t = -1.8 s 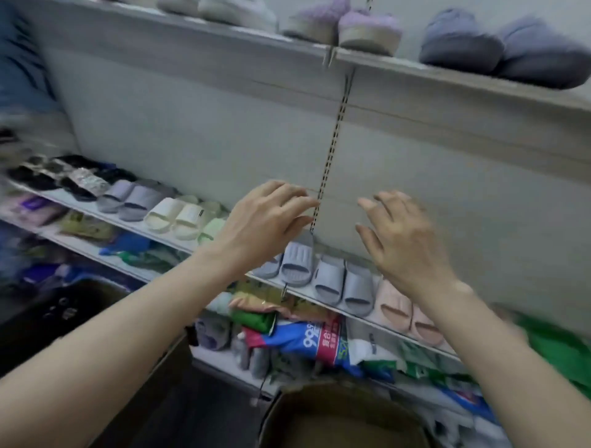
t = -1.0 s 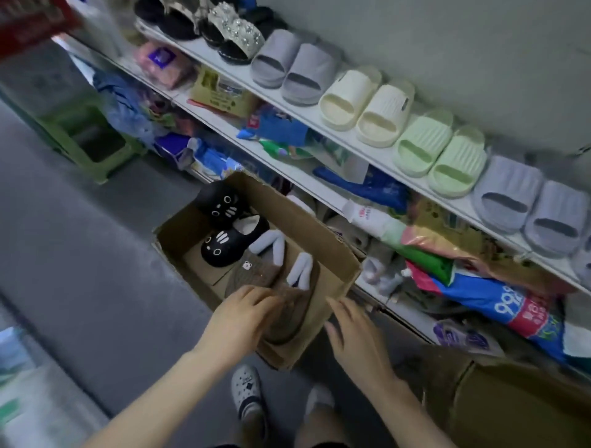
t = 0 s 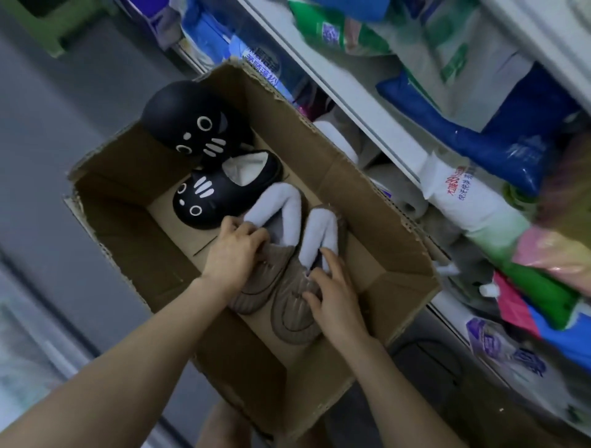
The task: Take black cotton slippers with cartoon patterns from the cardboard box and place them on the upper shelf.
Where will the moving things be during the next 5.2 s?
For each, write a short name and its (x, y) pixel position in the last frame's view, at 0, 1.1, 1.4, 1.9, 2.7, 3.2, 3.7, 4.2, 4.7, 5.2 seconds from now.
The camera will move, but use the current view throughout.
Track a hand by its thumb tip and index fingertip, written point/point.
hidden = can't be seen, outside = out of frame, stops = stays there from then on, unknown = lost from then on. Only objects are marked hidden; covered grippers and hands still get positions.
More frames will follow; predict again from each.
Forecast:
black cat-face slipper: (196, 123) (236, 150) (197, 166) (122, 174) (246, 254) (243, 281) outside hidden hidden hidden
black cat-face slipper: (224, 189) (224, 189) (224, 189) (229, 211) (312, 253) (339, 325) hidden hidden hidden hidden
brown bear-pattern slipper: (265, 248) (264, 359) stops
brown bear-pattern slipper: (305, 277) (310, 310) (311, 327) stops
left hand: (260, 251)/(265, 239) (224, 165)/(210, 110) (180, 197)/(117, 134) (114, 238)/(34, 212) (242, 271)/(211, 251) (227, 330)/(196, 267) unknown
right hand: (306, 290)/(308, 282) (317, 290)/(329, 263) (270, 235)/(272, 208) (229, 193)/(240, 187) (309, 280)/(337, 244) (351, 352)/(387, 297) unknown

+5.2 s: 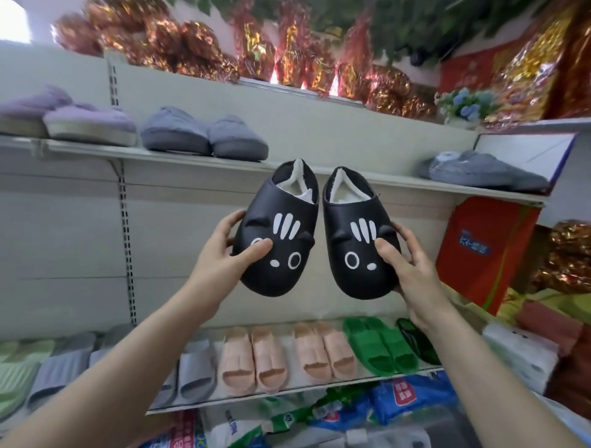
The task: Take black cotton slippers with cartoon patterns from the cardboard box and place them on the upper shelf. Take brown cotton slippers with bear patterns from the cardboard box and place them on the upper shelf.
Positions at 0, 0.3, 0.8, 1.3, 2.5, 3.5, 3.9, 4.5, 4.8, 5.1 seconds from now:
black cat-face slipper: (279, 229) (298, 190) (309, 159) (315, 148) (310, 152) stops
black cat-face slipper: (359, 234) (373, 192) (376, 160) (364, 154) (358, 152) hidden hidden hidden hidden hidden
left hand: (271, 244)/(250, 208) (301, 196)/(274, 172) (314, 141)/(302, 150) (322, 151)/(299, 123) (311, 184)/(306, 159) outside outside outside outside outside
right hand: (376, 241)/(385, 221) (394, 193)/(397, 180) (396, 138)/(391, 151) (373, 156)/(384, 136) (352, 175)/(355, 151) outside outside outside outside outside

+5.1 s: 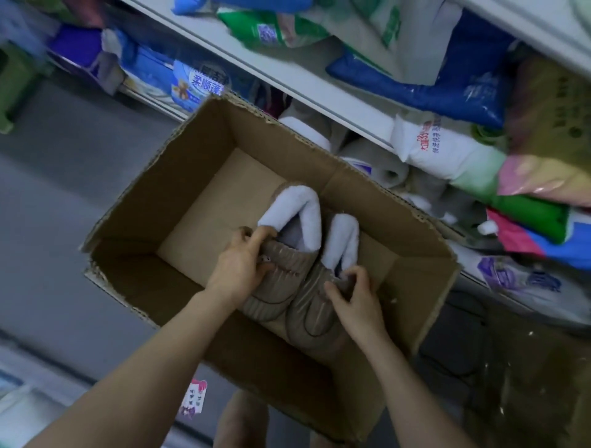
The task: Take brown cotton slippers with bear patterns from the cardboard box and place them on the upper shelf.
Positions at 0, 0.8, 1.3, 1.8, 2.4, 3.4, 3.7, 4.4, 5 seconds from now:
brown bear-pattern slipper: (284, 254) (277, 259) (349, 333) outside hidden hidden hidden hidden hidden
brown bear-pattern slipper: (325, 286) (335, 288) (498, 438) outside hidden hidden hidden hidden hidden
left hand: (271, 262)/(274, 232) (264, 264)/(251, 226) (325, 351)/(319, 257) unknown
right hand: (329, 280)/(340, 272) (350, 290)/(373, 272) (520, 445)/(555, 384) unknown

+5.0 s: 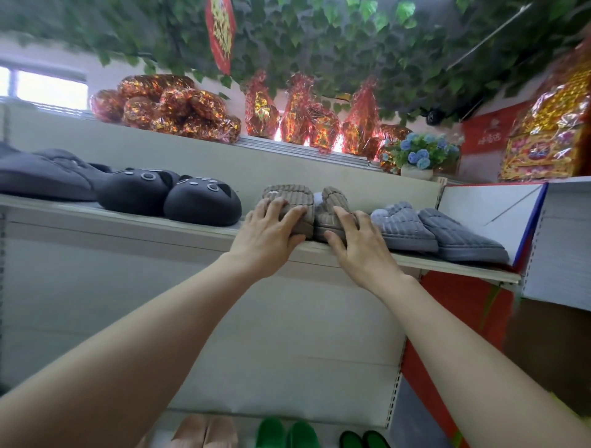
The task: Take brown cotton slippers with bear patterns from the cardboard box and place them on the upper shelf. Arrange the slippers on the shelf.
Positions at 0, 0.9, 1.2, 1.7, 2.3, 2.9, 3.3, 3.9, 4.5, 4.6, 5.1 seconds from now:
black cat-face slipper: (136, 191) (152, 192) (147, 191) (125, 184) (125, 184) (125, 184) (125, 184) (125, 184) hidden hidden hidden
brown bear-pattern slipper: (332, 212) (350, 210) (350, 210) (350, 210) (350, 210) hidden hidden hidden hidden hidden hidden
blue-gray plush slipper: outside outside outside outside (1, 164) (69, 179) (69, 179) (69, 179) (69, 179) (69, 179) hidden
blue-gray plush slipper: (51, 176) (51, 176) (51, 176) (51, 176) (69, 174) (125, 181) (125, 181) (125, 181) (125, 181) (125, 181) hidden
left hand: (304, 235)/(297, 210) (127, 201)/(135, 172) (124, 202)/(135, 173) outside outside outside outside outside outside outside outside
right hand: (328, 233)/(338, 209) (173, 204)/(188, 176) (170, 204)/(184, 179) (54, 175)/(58, 150) outside/(29, 162) outside outside outside outside outside outside

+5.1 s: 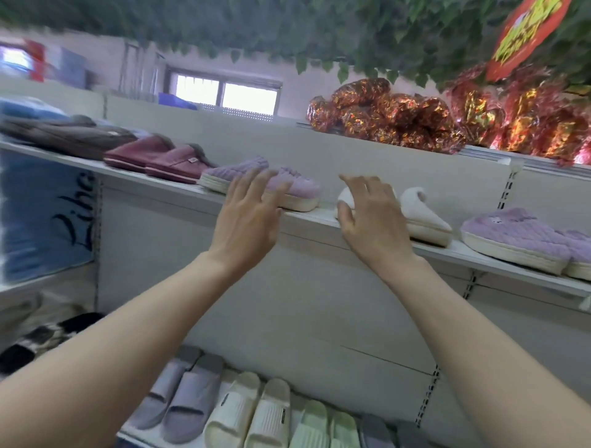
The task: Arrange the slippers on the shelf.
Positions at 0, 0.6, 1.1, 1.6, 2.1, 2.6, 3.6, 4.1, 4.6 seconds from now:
purple quilted slipper: (229, 176) (251, 179) (253, 179) (253, 179) (253, 179) (253, 179) (253, 179) (253, 179) hidden
purple quilted slipper: (294, 189) (274, 184) (264, 184) (264, 184) (264, 184) (264, 184) hidden hidden hidden
dark red slipper: (137, 153) (137, 153) (137, 153) (160, 155) (166, 157) (179, 160) (179, 160) (179, 160) hidden
dark red slipper: (177, 163) (177, 163) (177, 163) (166, 158) (165, 158) (159, 159) (159, 159) (159, 159) hidden
gray-brown ribbed slipper: (37, 127) (37, 127) (37, 127) (37, 127) (37, 127) (43, 123) (13, 122) outside hidden
gray-brown ribbed slipper: (81, 140) (81, 140) (81, 140) (81, 140) (81, 140) (67, 137) (52, 131) outside hidden
left hand: (270, 209)/(284, 179) (232, 192)/(243, 176) (196, 200)/(213, 182) (109, 165)/(121, 146) (106, 167)/(121, 148) (1, 122)/(9, 102) (10, 134)/(21, 122) outside outside
right hand: (346, 203)/(344, 177) (267, 191)/(283, 181) (266, 189)/(276, 167) (137, 162)/(166, 154) (150, 165)/(169, 156) (35, 124)/(59, 113) (36, 137)/(65, 131) outside/(9, 157) outside/(19, 345)

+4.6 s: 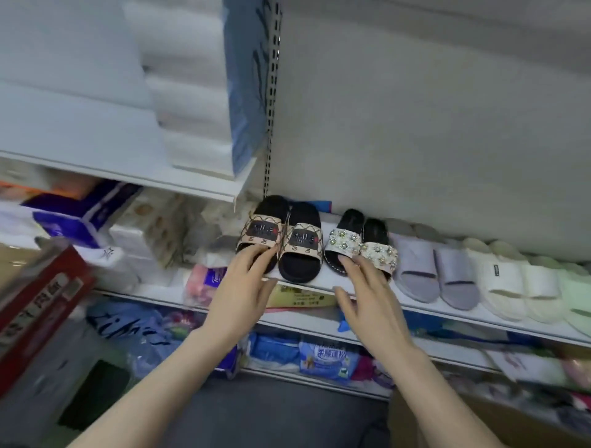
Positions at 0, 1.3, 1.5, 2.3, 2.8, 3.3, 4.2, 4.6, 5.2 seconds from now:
left hand: (273, 280)/(274, 249) (342, 254)/(352, 223) (346, 258)/(349, 228) (415, 269)/(415, 233) (419, 276)/(425, 239) (472, 295)/(477, 269) (494, 295)/(520, 263) (577, 317)/outside (584, 313)/outside
right hand: (338, 286)/(343, 256) (376, 272)/(380, 242) (376, 272)/(379, 243) (441, 270)/(451, 248) (445, 271)/(459, 251) (544, 298)/(550, 277) (562, 311)/(553, 276) outside outside

